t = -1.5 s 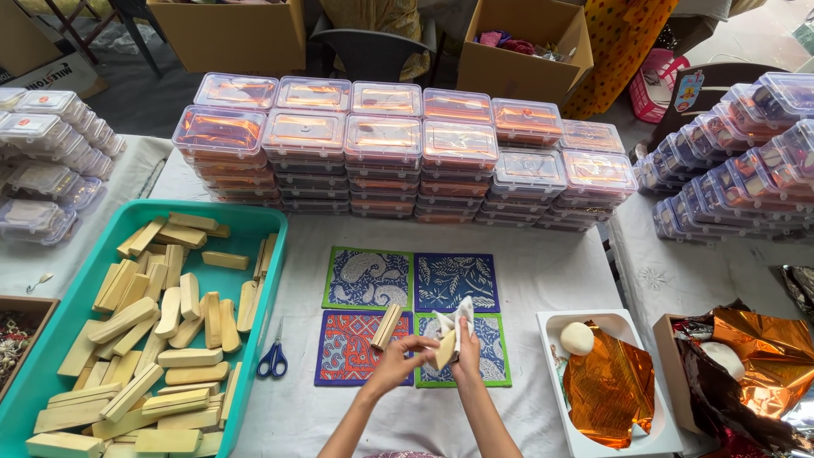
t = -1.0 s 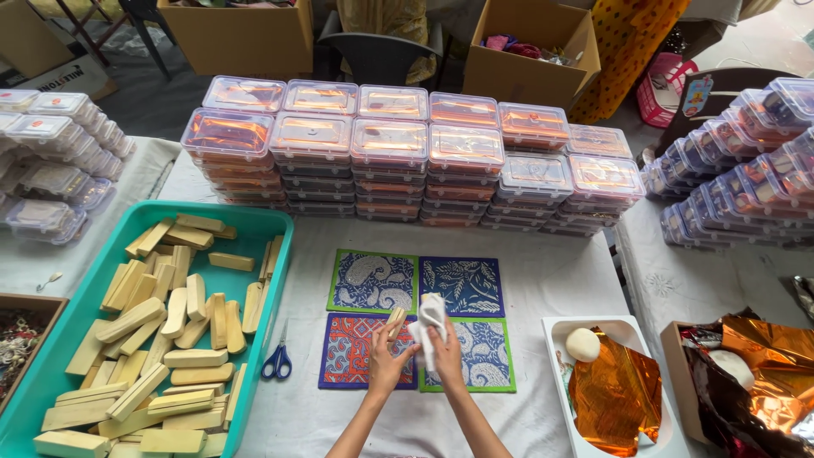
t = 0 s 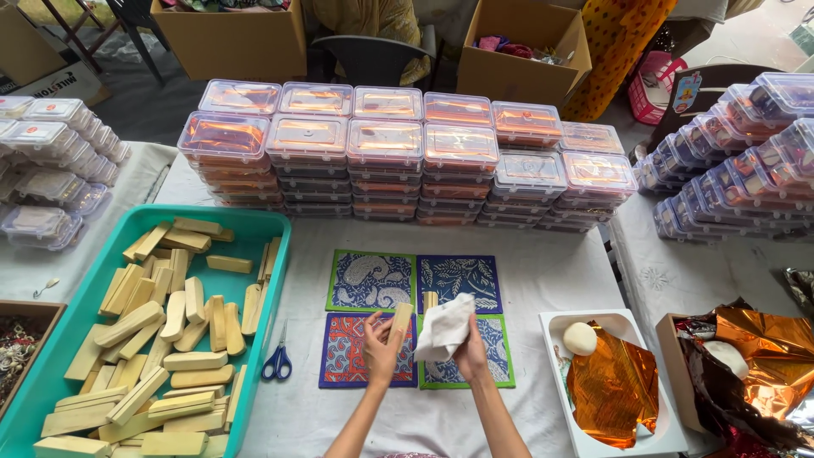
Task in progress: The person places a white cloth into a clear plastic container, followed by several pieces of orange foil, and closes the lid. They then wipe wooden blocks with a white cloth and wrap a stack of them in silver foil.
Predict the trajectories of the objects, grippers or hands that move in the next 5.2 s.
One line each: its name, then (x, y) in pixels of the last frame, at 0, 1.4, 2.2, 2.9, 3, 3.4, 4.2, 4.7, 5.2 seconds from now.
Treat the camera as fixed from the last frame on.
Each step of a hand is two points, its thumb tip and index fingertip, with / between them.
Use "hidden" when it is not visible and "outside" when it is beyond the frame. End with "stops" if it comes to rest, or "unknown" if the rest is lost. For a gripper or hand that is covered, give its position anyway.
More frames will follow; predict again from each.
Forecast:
white cloth: (444, 327) (452, 339) (433, 347) (427, 346) (430, 347) (461, 331) (442, 343) (456, 339) (430, 342)
pale wooden block: (401, 323) (403, 315) (418, 329) (410, 326) (410, 328) (446, 351) (422, 332) (439, 353) (415, 327)
left hand: (400, 327)/(379, 311) (388, 322)/(382, 306) (419, 345)/(409, 330) (424, 353)/(389, 302) (414, 336)/(394, 302) (438, 365)/(434, 353) (425, 341)/(415, 313) (431, 360)/(414, 324) (427, 358)/(390, 310)
right hand: (473, 316)/(455, 308) (473, 321)/(448, 313) (446, 317)/(422, 317) (434, 330)/(421, 319) (434, 329)/(421, 320) (462, 320)/(453, 315) (433, 329)/(430, 318) (457, 322)/(445, 325) (426, 330)/(420, 322)

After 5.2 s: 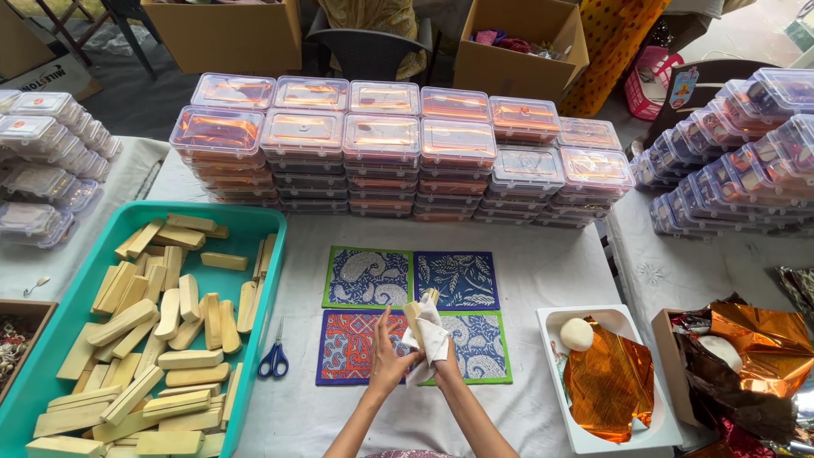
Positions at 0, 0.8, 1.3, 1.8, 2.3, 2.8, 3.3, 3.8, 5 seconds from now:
white cloth: (429, 338) (450, 330) (426, 341) (431, 337) (452, 329) (468, 326) (462, 325) (433, 335) (433, 336)
pale wooden block: (430, 300) (430, 300) (430, 300) (430, 300) (430, 300) (430, 308) (455, 339) hidden (429, 326)
pale wooden block: (415, 323) (437, 345) (419, 320) (413, 322) (397, 309) stops
left hand: (426, 355)/(389, 306) (431, 360)/(406, 316) (421, 346)/(384, 311) (414, 330)/(404, 324) (398, 322)/(377, 298) (429, 340)/(430, 329) (456, 354)/(453, 335) (433, 347)/(410, 315) (427, 344)/(402, 314)
right hand: (425, 326)/(419, 318) (454, 320)/(443, 316) (425, 324)/(416, 319) (428, 332)/(426, 323) (472, 314)/(454, 314) (490, 315)/(467, 303) (472, 317)/(459, 307) (440, 325)/(429, 318) (438, 324)/(430, 318)

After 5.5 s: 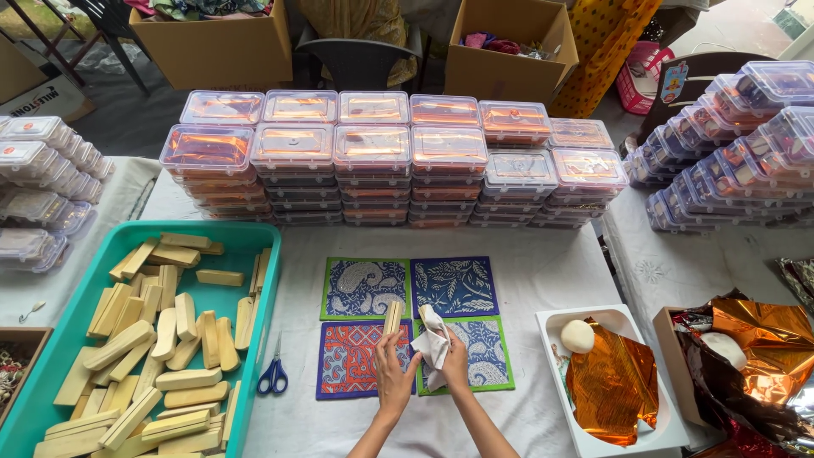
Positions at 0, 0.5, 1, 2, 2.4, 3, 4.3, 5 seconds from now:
white cloth: (431, 343) (439, 342) (439, 346) (384, 335) (277, 311) (288, 321) stops
pale wooden block: (392, 321) (392, 321) (392, 321) (392, 321) (392, 321) (392, 321) (407, 318) (413, 318)
left hand: (421, 353)/(399, 332) (417, 369)/(404, 348) (422, 377)/(411, 355) (388, 352)/(383, 333) (316, 320)/(291, 299) (338, 314)/(325, 303) (414, 332)/(404, 313) (420, 334)/(406, 311)
right hand: (434, 335)/(437, 322) (445, 329)/(449, 318) (451, 332)/(452, 317) (403, 344)/(388, 330) (415, 333)/(402, 327) (440, 327)/(445, 310) (421, 333)/(426, 316) (426, 332)/(427, 321)

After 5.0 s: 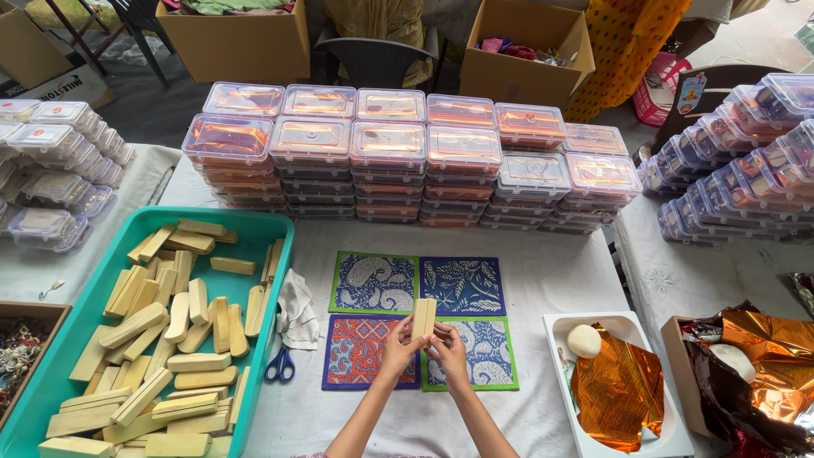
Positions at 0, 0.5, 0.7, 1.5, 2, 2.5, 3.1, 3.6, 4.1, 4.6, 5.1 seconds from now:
pale wooden block: (430, 318) (425, 324) (422, 328) stops
left hand: (426, 335)/(413, 311) (412, 337)/(415, 315) (412, 338)/(417, 315) (411, 340)/(412, 320) (409, 342)/(413, 320) (409, 345)/(410, 319) (391, 372)/(383, 354) (388, 371)/(381, 355) stops
right hand: (432, 333)/(433, 323) (433, 339)/(437, 311) (435, 334)/(429, 311) (437, 340)/(433, 318) (440, 344)/(436, 322) (439, 347)/(437, 318) (582, 385)/(600, 379) (612, 376)/(617, 378) (586, 388)/(592, 387) (625, 385)/(629, 380) (654, 389)/(659, 387)

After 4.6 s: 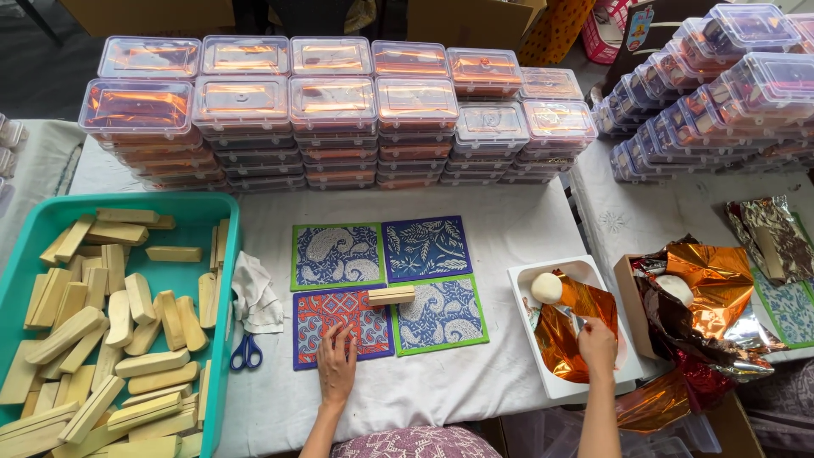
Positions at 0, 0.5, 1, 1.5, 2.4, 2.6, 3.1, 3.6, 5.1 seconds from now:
orange foil sheet: (579, 324) (585, 325) (596, 329) (505, 320) (454, 347) (470, 356) (562, 313) (571, 323) (570, 320)
round white stone: (547, 288) (547, 288) (547, 288) (547, 288) (547, 288) (547, 288) (541, 285) (534, 282) (546, 308)
left hand: (356, 340)/(348, 325) (352, 340)/(347, 324) (365, 334)/(364, 321) (486, 313)/(480, 301) (447, 331)/(446, 333) (472, 336)/(468, 336) (525, 313)/(516, 303) (530, 294)/(539, 273) (483, 304)/(479, 301)
right hand: (581, 322)/(584, 317) (606, 325)/(610, 322) (617, 340)/(610, 313) (487, 324)/(489, 314) (467, 334)/(477, 322) (482, 342)/(490, 329) (690, 365)/(699, 355) (550, 334)/(552, 322) (535, 302)/(542, 270)

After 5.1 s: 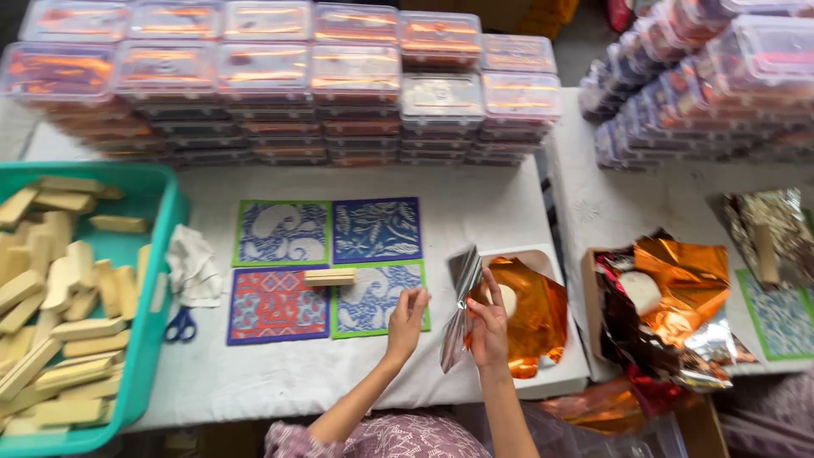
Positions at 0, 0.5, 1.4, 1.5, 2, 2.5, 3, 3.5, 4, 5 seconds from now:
silver foil sheet: (460, 308) (362, 304) (304, 281) (305, 283) (323, 281) (326, 272) (345, 273) stops
small silver foil piece: hidden hidden hidden hidden hidden (389, 276) (449, 276) (478, 251) (497, 279) (490, 276)
round white stone: (504, 300) (504, 300) (504, 300) (504, 300) (504, 300) (504, 300) (500, 301) (497, 301) (545, 310) (503, 307)
left hand: (425, 300)/(424, 296) (333, 313)/(335, 306) (291, 273)/(287, 263) (299, 275)/(292, 265) (309, 270)/(301, 263) (297, 253)/(279, 237) (433, 305)/(448, 277) (461, 274)/(470, 254) (495, 343)/(492, 308) (307, 277)/(301, 265)
right hand: (470, 304)/(485, 270) (386, 275)/(367, 274) (339, 275)/(350, 256) (335, 275)/(349, 253) (361, 267)/(374, 255) (416, 266)/(420, 257) (491, 289)/(498, 275) (482, 311)/(496, 284) (532, 308)/(566, 303) (401, 295)/(402, 259)

